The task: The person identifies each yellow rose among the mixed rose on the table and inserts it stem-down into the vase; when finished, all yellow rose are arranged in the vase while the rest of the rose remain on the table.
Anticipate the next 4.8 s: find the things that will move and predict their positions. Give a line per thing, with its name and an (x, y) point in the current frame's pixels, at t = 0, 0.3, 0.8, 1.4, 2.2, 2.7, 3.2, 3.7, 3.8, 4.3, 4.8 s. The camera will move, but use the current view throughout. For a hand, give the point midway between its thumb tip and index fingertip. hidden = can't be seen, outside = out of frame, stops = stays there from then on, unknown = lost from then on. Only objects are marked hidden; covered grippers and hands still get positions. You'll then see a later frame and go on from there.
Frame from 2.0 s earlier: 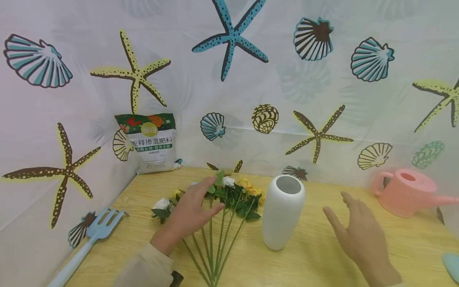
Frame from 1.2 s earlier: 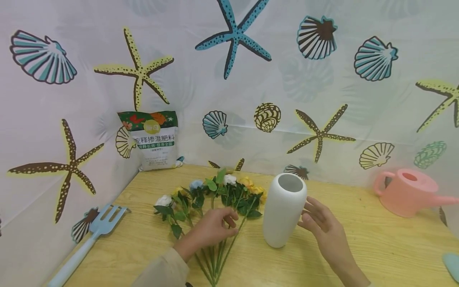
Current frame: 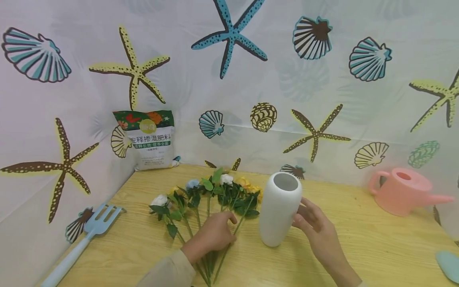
yellow rose: (247, 209) (246, 200) (233, 175) (201, 145) (235, 132) (259, 138) (257, 140) (258, 138) (262, 141) (286, 155) (287, 163)
left hand: (231, 225) (233, 215) (232, 193) (220, 161) (249, 150) (268, 163) (260, 153) (259, 147) (262, 149) (274, 170) (272, 171)

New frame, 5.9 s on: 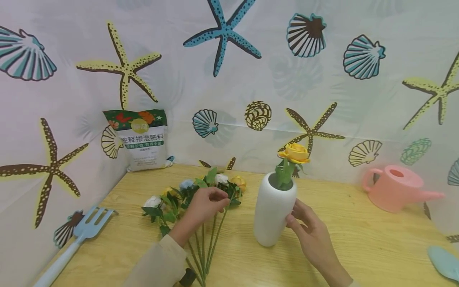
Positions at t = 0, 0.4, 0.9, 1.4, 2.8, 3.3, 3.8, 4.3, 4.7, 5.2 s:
yellow rose: (233, 195) (233, 195) (232, 197) (232, 186) (194, 137) (217, 133) (237, 128) (259, 132) (254, 137) (254, 137)
left hand: (224, 195) (222, 209) (222, 212) (225, 200) (209, 148) (228, 147) (246, 149) (260, 156) (256, 156) (251, 146)

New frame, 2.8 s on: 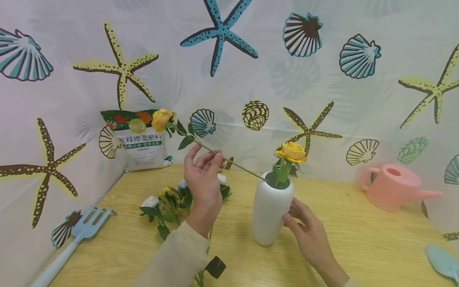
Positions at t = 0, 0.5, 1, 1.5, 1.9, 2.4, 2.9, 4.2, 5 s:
yellow rose: (191, 136) (214, 133) (234, 128) (256, 131) (251, 136) (251, 136) (268, 149) (272, 155) (273, 157)
left hand: (206, 148) (225, 146) (243, 148) (256, 156) (253, 155) (248, 146) (260, 159) (260, 167) (245, 165)

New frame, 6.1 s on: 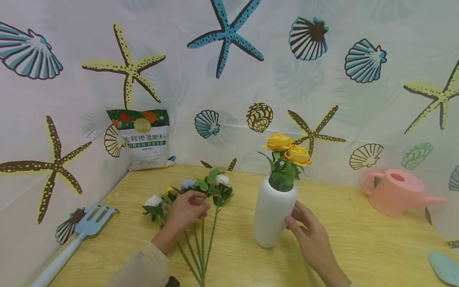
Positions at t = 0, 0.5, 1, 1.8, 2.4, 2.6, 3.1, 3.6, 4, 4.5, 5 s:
yellow rose: (207, 187) (207, 187) (206, 192) (209, 189) (207, 175) (207, 161) (208, 114) (217, 97) (237, 110) (245, 118) (253, 132)
left hand: (204, 197) (202, 202) (205, 205) (208, 202) (206, 188) (207, 177) (216, 141) (226, 124) (240, 135) (248, 142) (255, 153)

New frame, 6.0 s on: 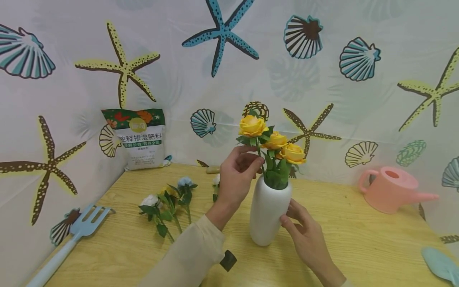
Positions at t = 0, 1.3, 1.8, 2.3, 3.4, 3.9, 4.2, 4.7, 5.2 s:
yellow rose: (257, 143) (261, 156) stops
yellow rose: (172, 206) (172, 206) (172, 206) (172, 206) (172, 206) (162, 211) (162, 209) (163, 205) (154, 203)
left hand: (254, 154) (252, 169) (232, 172) (197, 187) (179, 220) (182, 222) (183, 221) (181, 217) (177, 207)

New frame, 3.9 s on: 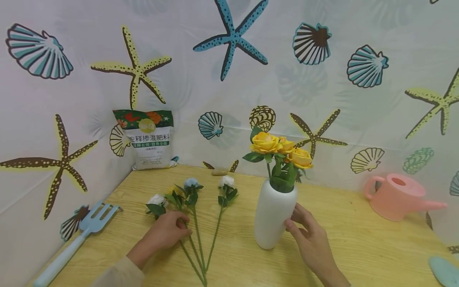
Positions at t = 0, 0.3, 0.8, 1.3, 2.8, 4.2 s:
yellow rose: (179, 206) (179, 205) (180, 200) (170, 199) (208, 136) (271, 134)
left hand: (188, 222) (189, 222) (187, 218) (183, 207) (212, 161) (266, 159)

